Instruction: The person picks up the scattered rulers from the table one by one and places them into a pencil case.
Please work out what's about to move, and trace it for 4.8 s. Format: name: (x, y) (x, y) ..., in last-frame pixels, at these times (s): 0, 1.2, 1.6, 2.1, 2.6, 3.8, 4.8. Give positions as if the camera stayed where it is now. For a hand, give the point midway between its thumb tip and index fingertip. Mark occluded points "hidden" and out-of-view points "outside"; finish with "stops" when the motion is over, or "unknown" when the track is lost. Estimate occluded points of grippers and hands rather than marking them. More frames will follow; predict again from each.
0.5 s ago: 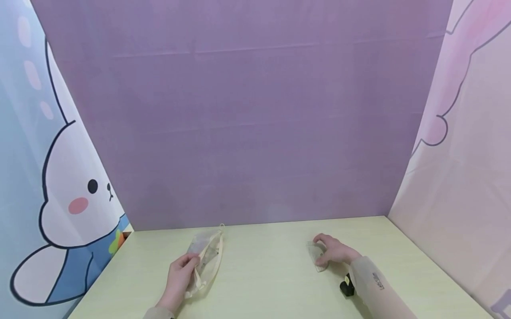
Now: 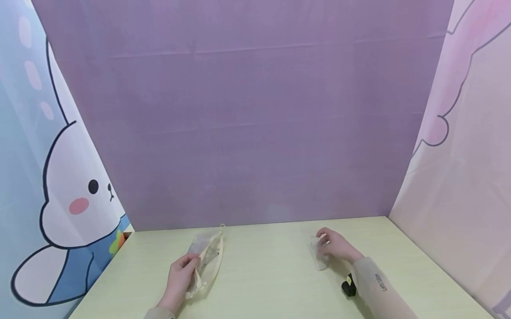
clear plastic ruler: (319, 253) (314, 229) (311, 234) (303, 237) (294, 238) (268, 244) (256, 247)
right hand: (316, 245) (314, 220) (311, 225) (304, 228) (293, 229) (269, 234) (258, 236)

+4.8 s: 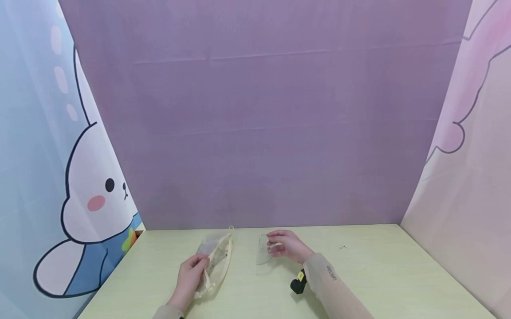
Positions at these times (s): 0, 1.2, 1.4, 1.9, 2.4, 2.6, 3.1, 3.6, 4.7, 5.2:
clear plastic ruler: (264, 250) (256, 250) (254, 251) (249, 253) (248, 251) (247, 250) (242, 252) (234, 255) (217, 265) (216, 267)
right hand: (267, 238) (260, 240) (258, 240) (254, 242) (252, 241) (251, 240) (245, 241) (236, 245) (216, 261) (220, 260)

